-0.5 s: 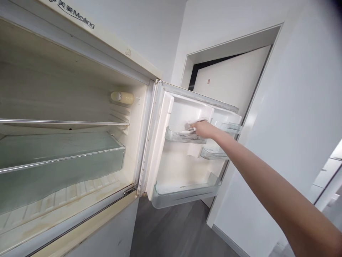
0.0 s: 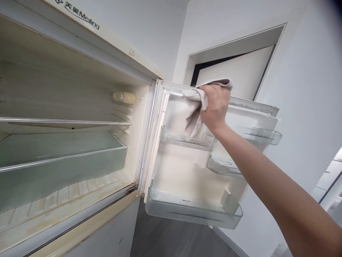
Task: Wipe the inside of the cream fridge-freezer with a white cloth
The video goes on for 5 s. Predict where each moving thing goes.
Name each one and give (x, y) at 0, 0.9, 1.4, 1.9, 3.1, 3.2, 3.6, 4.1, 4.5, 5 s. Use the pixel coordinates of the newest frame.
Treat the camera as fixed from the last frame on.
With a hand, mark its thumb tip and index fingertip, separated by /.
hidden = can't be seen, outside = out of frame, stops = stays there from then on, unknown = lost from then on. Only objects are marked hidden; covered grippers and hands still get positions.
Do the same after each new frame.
white cloth: (201, 104) (179, 111) (201, 122) (214, 124) (179, 136) (185, 137) (200, 136) (165, 136) (206, 140) (229, 161)
cream fridge door with clear shelves: (203, 153) (211, 158) (211, 158) (209, 153) stops
right hand: (203, 101)/(195, 91) (184, 118)/(174, 106) (210, 112)/(199, 112) (213, 132)/(207, 129) (173, 144)/(173, 132) (183, 145)/(184, 134) (201, 148)/(200, 132) (163, 151)/(147, 142) (202, 156)/(191, 140) (205, 170)/(213, 161)

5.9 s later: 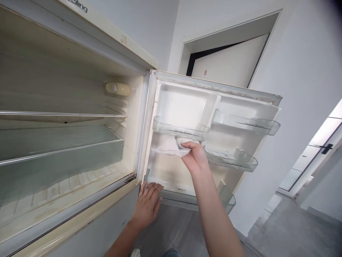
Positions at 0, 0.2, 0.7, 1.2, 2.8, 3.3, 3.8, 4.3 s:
white cloth: (174, 146) (185, 150) (154, 145) (183, 161) (233, 105) (248, 112) (262, 87) (238, 107)
cream fridge door with clear shelves: (204, 142) (203, 142) (204, 143) (202, 140) (197, 141) stops
right hand: (183, 144)/(181, 133) (190, 147)/(189, 135) (159, 142)/(162, 130) (189, 156)/(190, 147) (225, 109)/(226, 113) (245, 117)/(247, 120) (258, 93)/(252, 90) (253, 115)/(236, 112)

